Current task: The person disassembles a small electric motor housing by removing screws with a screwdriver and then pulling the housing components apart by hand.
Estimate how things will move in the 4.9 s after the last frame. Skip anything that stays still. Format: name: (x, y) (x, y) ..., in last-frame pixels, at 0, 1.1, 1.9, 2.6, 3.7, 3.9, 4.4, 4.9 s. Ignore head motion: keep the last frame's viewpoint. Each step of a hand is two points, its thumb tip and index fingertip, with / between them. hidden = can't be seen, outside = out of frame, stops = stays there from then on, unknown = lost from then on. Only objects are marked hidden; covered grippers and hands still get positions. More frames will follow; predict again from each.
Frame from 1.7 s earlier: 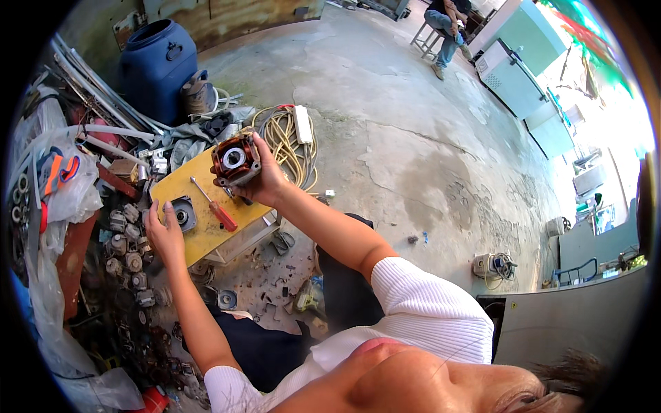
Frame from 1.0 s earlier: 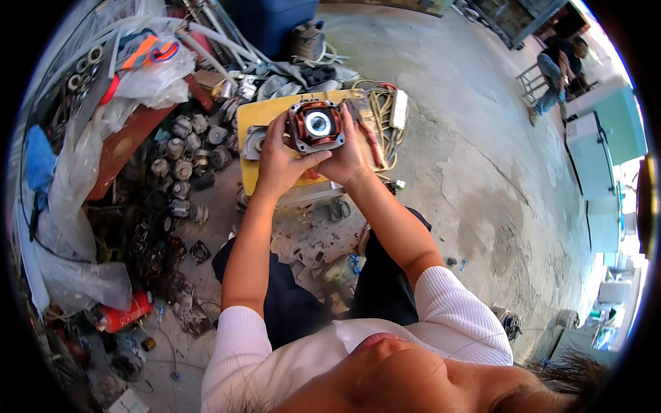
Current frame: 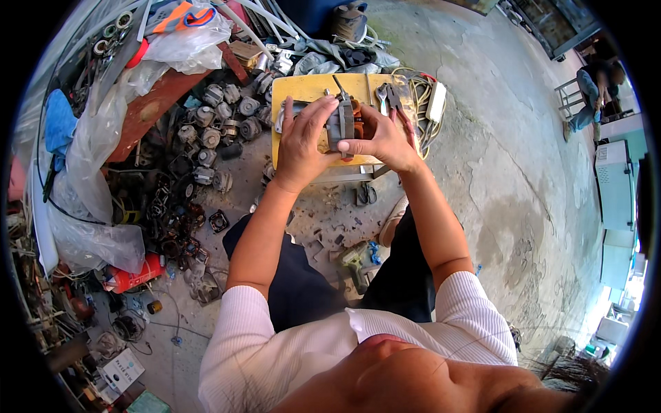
motor stator with copper windings: (351, 122) (351, 134) (344, 129) (354, 121) (378, 90) (367, 107) (317, 154) (320, 150)
silver metal motor end cover: (334, 124) (332, 133) (327, 128) (312, 124) (305, 105) (275, 98) (262, 99) (287, 104)
cylindrical motor rotor with shaft: hidden hidden hidden (322, 122) (308, 98) (278, 91) (263, 93) (289, 98)
left hand: (346, 149)/(335, 102) (348, 161)/(339, 112) (344, 151)/(333, 111) (339, 145)/(316, 109) (273, 96)/(311, 90) (240, 95)/(282, 81) (225, 99)/(269, 81) (249, 99)/(295, 89)
right hand: (339, 147)/(336, 116) (345, 169)/(347, 114) (340, 164)/(341, 115) (341, 152)/(349, 110) (397, 87)/(366, 91) (364, 111)/(363, 96) (324, 175)/(326, 134) (320, 143)/(328, 111)

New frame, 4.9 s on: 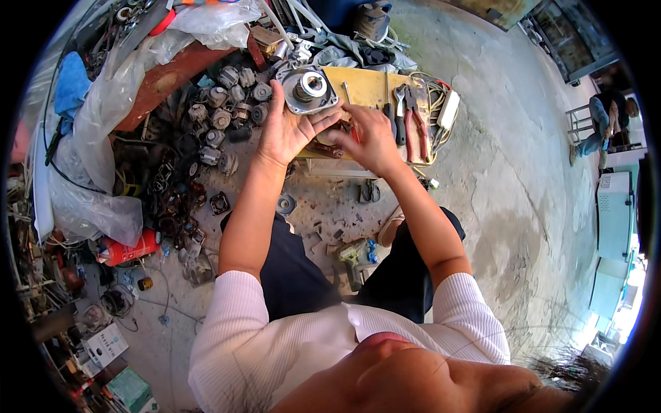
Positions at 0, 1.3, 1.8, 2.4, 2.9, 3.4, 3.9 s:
silver metal motor end cover: (308, 91) (361, 109) (335, 93) (327, 98) (324, 99) (329, 101) (328, 103)
cylindrical motor rotor with shaft: (311, 86) hidden (343, 95) (335, 96) (329, 96) (335, 99) (338, 103)
left hand: (271, 82)/(317, 78) (373, 119)/(362, 81) (358, 100)/(330, 66) (327, 89)/(336, 83) (292, 80)/(328, 77) (283, 80)/(333, 79) (291, 82)/(336, 82)
right hand: (336, 134)/(347, 104) (383, 101)/(355, 99) (393, 99)/(373, 97) (370, 119)/(362, 113) (374, 99)/(372, 92) (366, 106)/(370, 92) (341, 120)/(358, 95)

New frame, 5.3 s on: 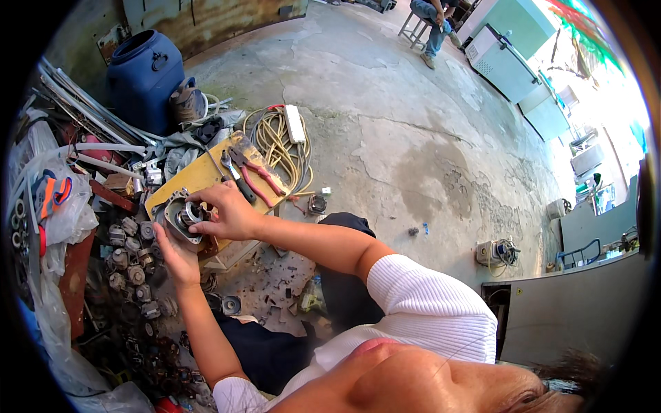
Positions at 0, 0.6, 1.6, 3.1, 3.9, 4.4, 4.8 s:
silver metal motor end cover: (182, 219) (184, 218) (183, 229) (193, 229) (257, 286) (278, 304) (234, 293)
cylindrical motor rotor with shaft: (191, 215) (194, 214) (194, 224) (204, 223) hidden hidden (297, 272)
left hand: (153, 224)/(170, 202) (173, 231)/(182, 208) (186, 242)/(185, 215) (215, 250)/(176, 204) (274, 304)/(253, 258) (295, 318)/(272, 275) (261, 304)/(230, 268)
right hand: (196, 234)/(191, 201) (198, 234)/(193, 199) (202, 246)/(191, 210) (208, 243)/(198, 211) (267, 294)/(264, 291) (292, 310)/(290, 309) (293, 287)/(294, 283)

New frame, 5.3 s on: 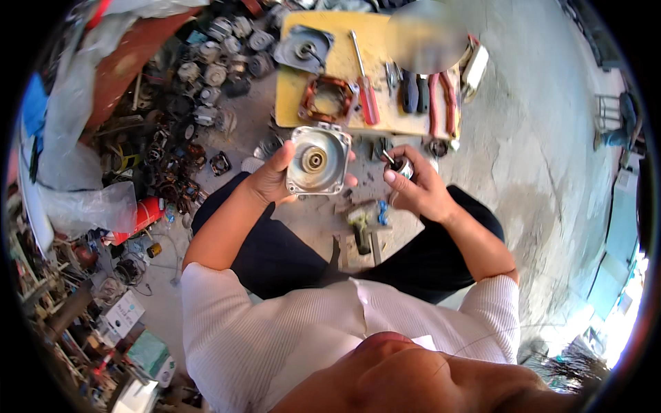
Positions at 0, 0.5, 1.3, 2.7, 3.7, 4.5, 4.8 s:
silver metal motor end cover: (317, 160) (200, 67) (180, 68) (201, 64) (221, 53) (254, 56) (255, 57)
cylindrical motor rotor with shaft: (401, 168) (311, 99) hidden hidden hidden hidden hidden
black-handled screwdriver: (409, 83) (409, 83) (409, 83) (409, 83) (423, 68) (337, 96) (339, 110)
left hand: (283, 142)/(345, 137) (158, 79)/(207, 36) (149, 82)/(178, 45) (161, 73)/(202, 39) (177, 63)/(229, 26) (209, 43)/(256, 18) (206, 40)/(260, 16)
right hand: (386, 179)/(387, 166) (304, 125)/(305, 70) unknown

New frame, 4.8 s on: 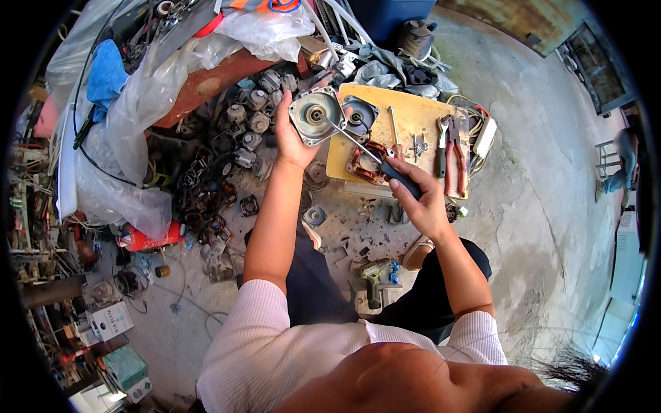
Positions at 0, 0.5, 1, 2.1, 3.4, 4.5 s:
left hand: (281, 91)/(322, 81) (291, 91)/(331, 84) (299, 93)/(334, 87) stops

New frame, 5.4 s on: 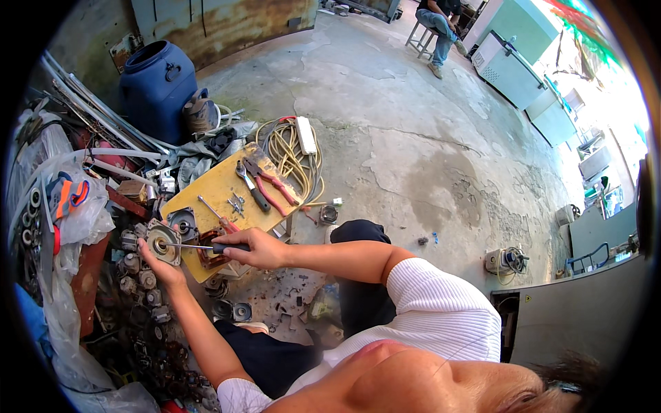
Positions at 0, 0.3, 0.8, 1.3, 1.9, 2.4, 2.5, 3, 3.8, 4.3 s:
black-handled screwdriver: (216, 248) (216, 248) (218, 241) (222, 234) (213, 246) (214, 248) (215, 247) (224, 241) stops
right hand: (226, 253)/(213, 239) (229, 255)/(216, 244) (230, 247)/(215, 237) (231, 238)/(217, 232) (226, 252)/(214, 239) (225, 253)/(213, 239) (227, 253)/(215, 239) (236, 250)/(223, 234) stops

